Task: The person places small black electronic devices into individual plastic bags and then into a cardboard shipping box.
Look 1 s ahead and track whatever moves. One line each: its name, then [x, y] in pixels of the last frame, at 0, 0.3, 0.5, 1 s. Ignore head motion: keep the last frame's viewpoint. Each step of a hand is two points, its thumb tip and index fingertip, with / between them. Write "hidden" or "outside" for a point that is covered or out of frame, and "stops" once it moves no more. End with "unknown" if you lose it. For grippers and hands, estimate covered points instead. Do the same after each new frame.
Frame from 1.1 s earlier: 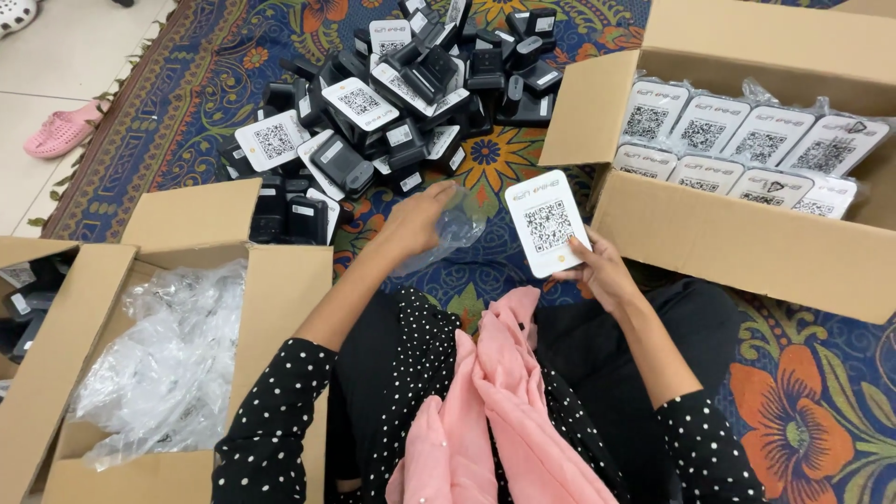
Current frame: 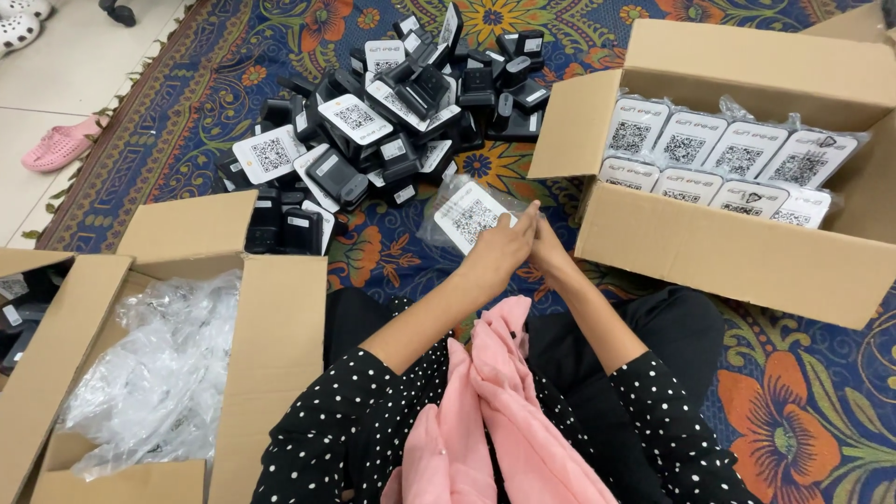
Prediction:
payment device with white QR code face: [473, 220] [461, 247] [476, 290] [470, 292]
clear plastic bag: [462, 216] [486, 236] [477, 275] [471, 269]
left hand: [497, 256]/[526, 215] [495, 254]/[516, 207] [479, 236]/[470, 222] [430, 239]/[441, 232]
right hand: [508, 236]/[508, 223] [497, 248]/[492, 233] [486, 253]/[486, 249] [507, 246]/[488, 230]

